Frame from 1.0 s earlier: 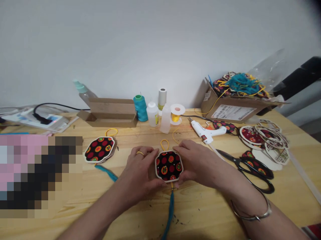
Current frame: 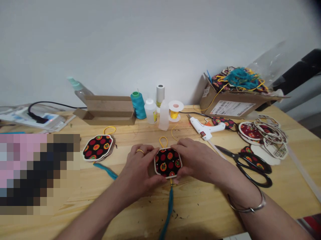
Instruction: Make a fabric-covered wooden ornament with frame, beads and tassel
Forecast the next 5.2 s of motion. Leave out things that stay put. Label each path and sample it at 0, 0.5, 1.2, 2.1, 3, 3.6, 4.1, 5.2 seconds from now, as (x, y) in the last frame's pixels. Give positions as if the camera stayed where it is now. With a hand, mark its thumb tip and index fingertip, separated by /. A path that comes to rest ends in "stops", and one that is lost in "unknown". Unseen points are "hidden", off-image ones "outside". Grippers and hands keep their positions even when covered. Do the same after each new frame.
right hand: (177, 179)/(172, 155) (176, 177)/(173, 157) (175, 179)/(173, 158) (175, 178)/(172, 157) (182, 144)/(174, 143) (177, 143)/(177, 153) (175, 147)/(173, 152) (172, 147)/(175, 153)

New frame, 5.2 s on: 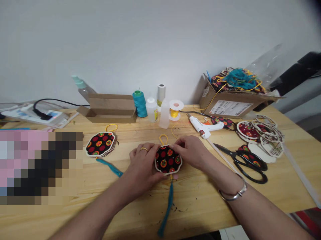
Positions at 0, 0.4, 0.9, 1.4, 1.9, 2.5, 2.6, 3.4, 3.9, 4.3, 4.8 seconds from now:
left hand: (168, 172)/(163, 148) (169, 172)/(164, 147) (169, 168)/(162, 141) (167, 165)/(160, 129) (170, 182)/(170, 142) (170, 183)/(170, 144) (170, 183)/(171, 144) (167, 175)/(166, 141) stops

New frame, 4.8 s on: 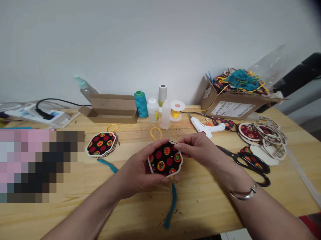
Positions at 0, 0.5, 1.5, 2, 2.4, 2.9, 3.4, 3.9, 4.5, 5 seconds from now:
black patterned fabric ornament with wooden frame and teal tassel: (165, 159) (165, 159) (165, 161) (167, 167) (168, 161) (169, 153) (169, 156) (168, 156) (169, 156) (168, 159)
left hand: (168, 178)/(168, 140) (168, 178)/(168, 140) (166, 179)/(167, 140) (169, 186)/(173, 146) (169, 180)/(165, 136) (167, 166)/(166, 140) (159, 148)/(165, 146) (159, 148)/(164, 144) (157, 148)/(154, 130) (156, 151)/(163, 140)
right hand: (173, 146)/(174, 152) (173, 146)/(174, 153) (173, 146)/(174, 154) (170, 151)/(170, 154) (171, 145)/(174, 152) (174, 138)/(178, 145) (173, 141)/(177, 148) stops

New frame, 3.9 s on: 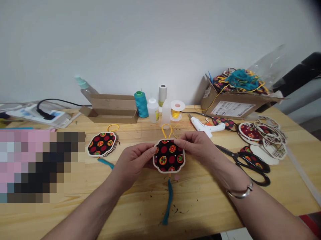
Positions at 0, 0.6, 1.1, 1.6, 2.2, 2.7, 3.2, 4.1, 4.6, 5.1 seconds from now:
black patterned fabric ornament with wooden frame and teal tassel: (169, 155) (169, 156) (168, 159) (168, 159) (168, 159) (168, 159) (168, 158) (166, 162) stops
left hand: (160, 148)/(165, 144) (158, 148)/(154, 129) (157, 150)/(163, 140) (157, 152)/(164, 141) (160, 158)/(165, 141) (168, 176)/(166, 142) (169, 175)/(167, 141) (168, 178)/(168, 144) (167, 180)/(170, 146) (167, 180)/(172, 146)
right hand: (173, 141)/(177, 148) (173, 140)/(177, 147) (172, 142)/(176, 149) (171, 143)/(176, 150) (171, 143)/(176, 150) (171, 142)/(176, 149) (171, 142)/(176, 149) (171, 146)/(176, 152) stops

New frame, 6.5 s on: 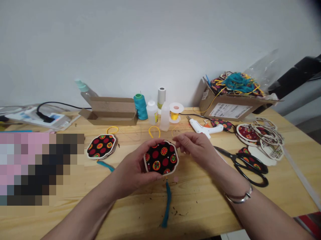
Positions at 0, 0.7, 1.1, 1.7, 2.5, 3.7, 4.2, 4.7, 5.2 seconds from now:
black patterned fabric ornament with wooden frame and teal tassel: (161, 158) (154, 149) (155, 150) (156, 152) (157, 152) (158, 152) (157, 151) (157, 151) (159, 154)
left hand: (163, 175)/(163, 142) (158, 163)/(154, 133) (159, 165)/(156, 135) (160, 166)/(158, 137) (161, 165)/(159, 137) (163, 166)/(158, 137) (162, 165)/(157, 137) (164, 167)/(158, 137) (164, 169)/(161, 139)
right hand: (176, 136)/(176, 147) (173, 151)/(171, 150) (175, 149)/(172, 153) (174, 149)/(174, 152) (174, 151)/(172, 154) (175, 144)/(176, 149) (173, 145)/(174, 147) (175, 142)/(172, 143) (169, 149)/(170, 138)

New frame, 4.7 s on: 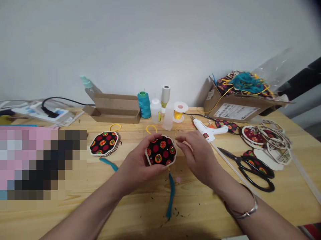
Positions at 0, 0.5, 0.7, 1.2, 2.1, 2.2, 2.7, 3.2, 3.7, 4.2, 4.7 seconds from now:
left hand: (167, 166)/(161, 136) (167, 169)/(164, 139) (168, 170)/(165, 139) (169, 171)/(166, 140) (169, 171)/(165, 139) (169, 170)/(165, 138) (169, 170)/(165, 139) (169, 171)/(166, 139) (168, 169)/(163, 138) stops
right hand: (179, 142)/(176, 142) (172, 148)/(173, 138) (173, 148)/(173, 139) (173, 149)/(171, 139) (174, 146)/(171, 139) (173, 146)/(171, 139) (173, 147)/(172, 139) (173, 148)/(171, 139) (178, 139)/(175, 138) (183, 145)/(180, 147) (184, 144)/(180, 147)

